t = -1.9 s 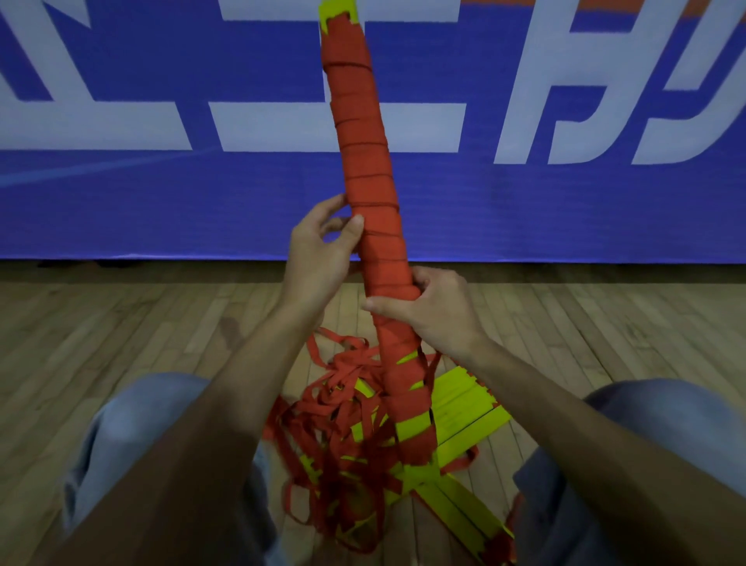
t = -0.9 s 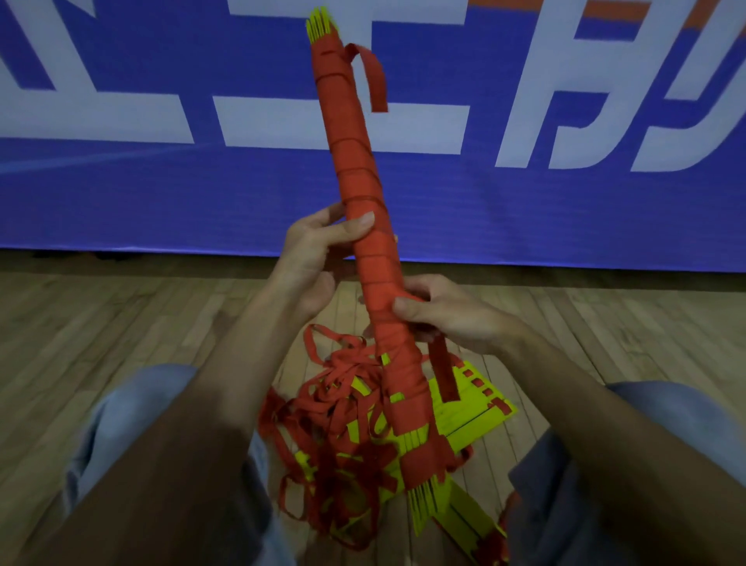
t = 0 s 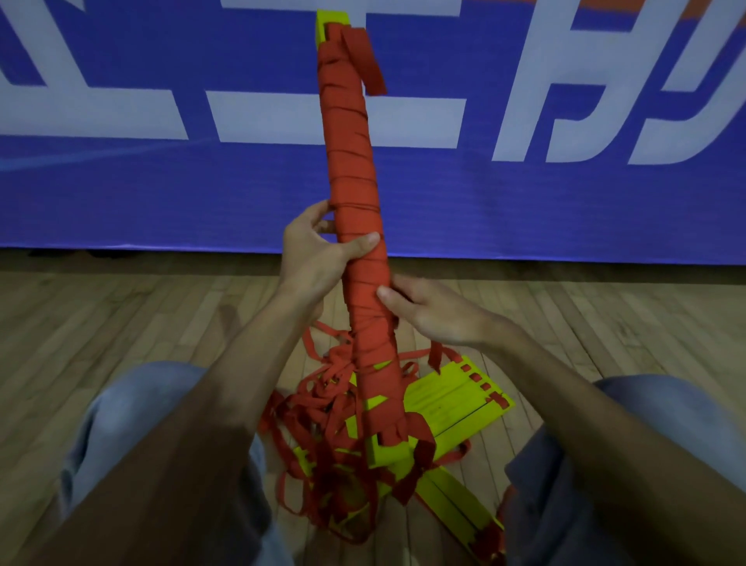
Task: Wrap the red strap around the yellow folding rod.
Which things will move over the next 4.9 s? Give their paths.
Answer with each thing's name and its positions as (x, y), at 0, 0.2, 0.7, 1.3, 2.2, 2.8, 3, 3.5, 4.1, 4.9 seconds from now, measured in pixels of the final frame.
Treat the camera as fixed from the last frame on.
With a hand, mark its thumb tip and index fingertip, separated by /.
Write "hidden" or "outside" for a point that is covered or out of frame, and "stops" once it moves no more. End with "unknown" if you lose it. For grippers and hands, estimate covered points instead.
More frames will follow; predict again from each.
yellow folding rod wrapped in red strap: (361, 243) (366, 241) (364, 209) (373, 251) (370, 247) (356, 222) (348, 220) (357, 208) (372, 240) (514, 304)
left hand: (379, 236)/(344, 203) (380, 239)/(351, 202) (365, 217)/(366, 195) (385, 239)/(357, 229) (346, 219)/(365, 212) (394, 245)/(359, 223) (377, 241)/(328, 215) (357, 218)/(343, 197) (379, 227)/(359, 213) (494, 323)/(495, 307)
right hand: (371, 287)/(371, 306) (384, 302)/(403, 324) (379, 302)/(359, 302) (358, 315)/(392, 319) (380, 306)/(353, 310) (350, 327)/(378, 312) (353, 323)/(377, 296) (391, 304)/(373, 296) (375, 296)/(397, 294) (505, 348)/(505, 348)

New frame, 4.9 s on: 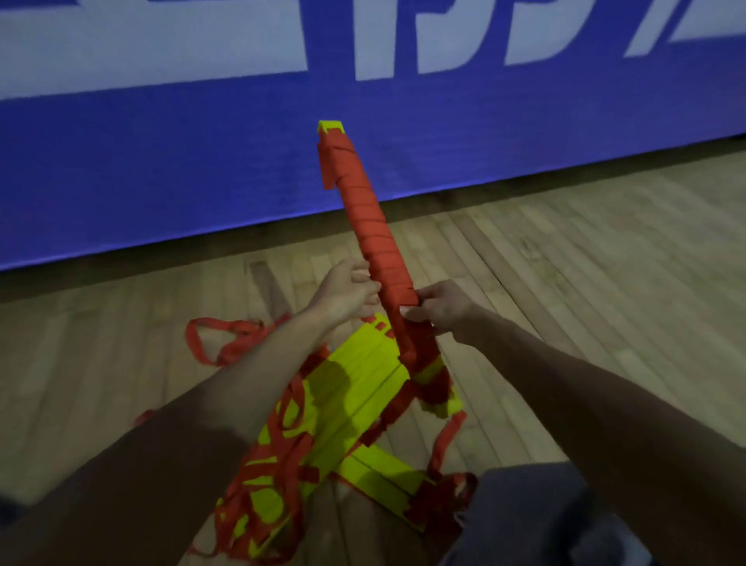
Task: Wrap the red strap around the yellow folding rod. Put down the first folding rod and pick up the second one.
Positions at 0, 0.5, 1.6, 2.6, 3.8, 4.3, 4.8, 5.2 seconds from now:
yellow folding rod wrapped in red strap: (386, 264) (443, 319) (436, 336) stops
yellow slatted folding rod: (336, 408) (351, 401) (339, 404) (171, 366) (172, 396) (185, 394) (192, 393) (208, 383)
left hand: (375, 287)/(375, 266) (403, 331)/(407, 326) (345, 348)/(347, 338) (94, 260)/(97, 253) (172, 311)/(195, 247) (178, 306)/(190, 280) (184, 304)/(162, 296) (208, 308)/(200, 280)
right hand: (395, 311)/(397, 309) (459, 337)/(458, 336) (396, 345)/(395, 340) (160, 217)/(151, 209) (163, 287)/(179, 229) (166, 279)/(181, 255) (200, 282)/(184, 275) (190, 260)/(214, 281)

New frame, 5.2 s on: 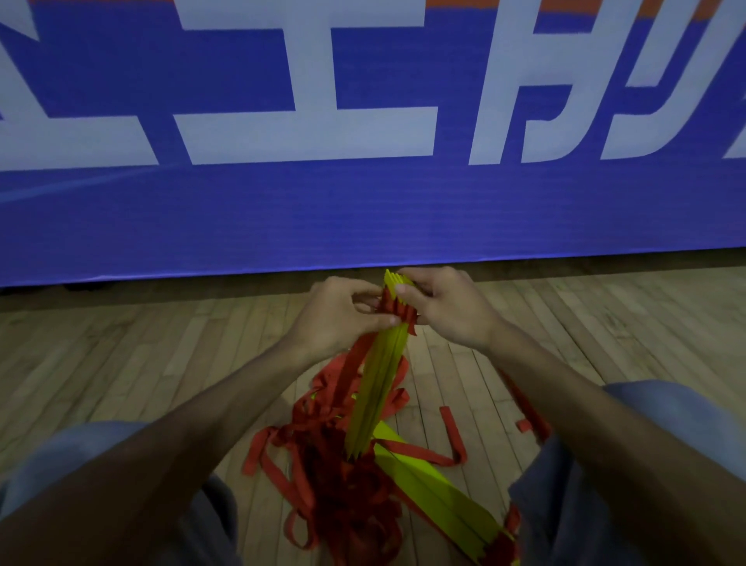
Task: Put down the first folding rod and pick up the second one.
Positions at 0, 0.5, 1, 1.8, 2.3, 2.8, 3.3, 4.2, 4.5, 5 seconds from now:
yellow slatted folding rod: (378, 371) (392, 370) (395, 357) (353, 313) (346, 299) (423, 250) (468, 226) (300, 168) (296, 175) (307, 223)
long red strap: (336, 473) (336, 473) (336, 473) (334, 434) (327, 455) (350, 454) (385, 456) (343, 442) (344, 447) (348, 445)
left hand: (397, 315)/(399, 295) (386, 318)/(396, 307) (422, 311)/(429, 288) (373, 243)/(356, 221) (346, 201)/(335, 203) (401, 262)/(407, 267) (463, 345)/(455, 326) (343, 216)/(342, 222) (339, 211)/(346, 221) (317, 208)/(324, 227)
right hand: (393, 281)/(399, 299) (423, 287)/(420, 277) (421, 249)/(401, 240) (402, 240)/(384, 257) (334, 354)/(350, 340) (398, 255)/(428, 266) (463, 195)/(479, 213) (398, 289)/(385, 313) (385, 307)/(379, 337) (397, 290)/(399, 300)

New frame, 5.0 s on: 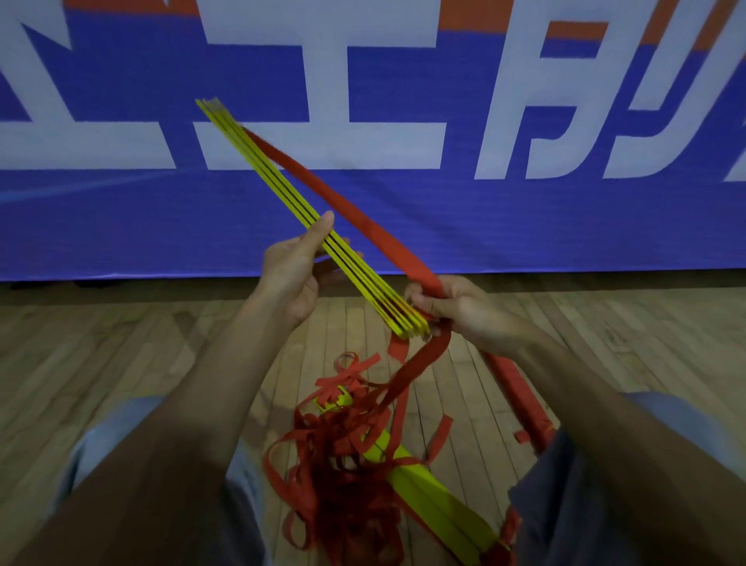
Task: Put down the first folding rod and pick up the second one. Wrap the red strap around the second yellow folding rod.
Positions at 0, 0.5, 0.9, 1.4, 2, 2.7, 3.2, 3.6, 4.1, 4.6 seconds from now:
yellow slatted folding rod: (323, 231) (354, 278) (405, 321) (423, 352) (394, 352) (408, 332) (423, 348) (408, 356) (385, 342) (387, 335)
long red strap: (353, 443) (353, 445) (359, 459) (350, 469) (397, 439) (385, 453) (411, 435) (406, 432) (399, 423) (384, 445)
left hand: (332, 218)/(337, 236) (348, 257)/(359, 275) (379, 290)/(371, 318) (434, 308)/(464, 310) (425, 290)/(426, 283) (415, 267)/(428, 269) (433, 305)/(452, 306) (435, 306)/(440, 311) (412, 273)/(412, 283) (427, 300)/(408, 300)
right hand: (405, 297)/(406, 307) (390, 297)/(392, 273) (411, 258)/(452, 283) (458, 237)/(459, 262) (447, 231)/(431, 253) (440, 236)/(436, 244) (462, 229)/(449, 233) (451, 235)/(434, 236) (448, 263)/(433, 266) (411, 252)/(416, 252)

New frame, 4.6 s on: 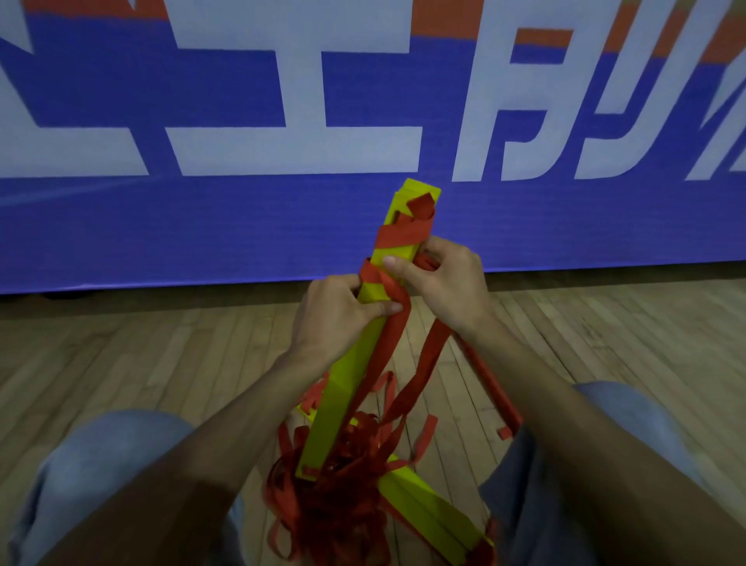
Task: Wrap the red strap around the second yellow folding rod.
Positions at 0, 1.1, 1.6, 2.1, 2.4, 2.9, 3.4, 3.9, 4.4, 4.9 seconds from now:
yellow slatted folding rod: (364, 338) (380, 350) (369, 341) (354, 325) (391, 327) (429, 335) (383, 346) (352, 343) (373, 341) (410, 348)
long red strap: (361, 449) (374, 444) (370, 447) (357, 454) (372, 473) (367, 465) (365, 442) (362, 448) (367, 450) (405, 436)
left hand: (403, 302)/(384, 303) (419, 317)/(415, 321) (412, 309)/(401, 297) (395, 311)/(373, 295) (415, 310)/(406, 297) (440, 311)/(449, 315) (414, 323)/(409, 316) (403, 308)/(385, 297) (417, 313)/(390, 303) (411, 306)/(439, 319)
right hand: (384, 255)/(390, 255) (448, 226)/(446, 230) (455, 279)/(429, 275) (390, 254)/(402, 274) (416, 244)/(417, 253) (455, 218)/(446, 233) (445, 250)/(431, 250) (436, 270)/(420, 274) (412, 238)/(417, 265) (467, 206)/(475, 239)

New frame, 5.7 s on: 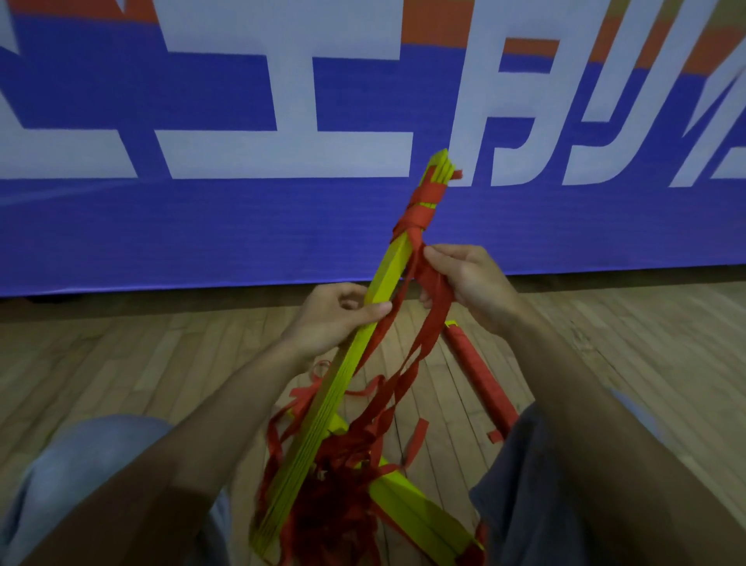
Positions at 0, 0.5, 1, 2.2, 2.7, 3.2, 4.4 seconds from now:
yellow slatted folding rod: (352, 348) (353, 336) (408, 320) (371, 327) (391, 342) (402, 334) (405, 305)
long red strap: (352, 449) (353, 453) (334, 471) (354, 456) (384, 450) (416, 363) (341, 477)
left hand: (392, 304)/(386, 302) (398, 308)/(374, 311) (394, 283)/(418, 295) (403, 310)/(390, 308) (378, 284)/(398, 298) (411, 330)/(427, 327) (400, 307)/(404, 308)
right hand: (422, 251)/(406, 267) (406, 248)/(403, 270) (441, 225)/(433, 242) (411, 246)/(410, 280) (435, 233)/(429, 260) (447, 218)/(435, 241) (420, 237)/(420, 257)

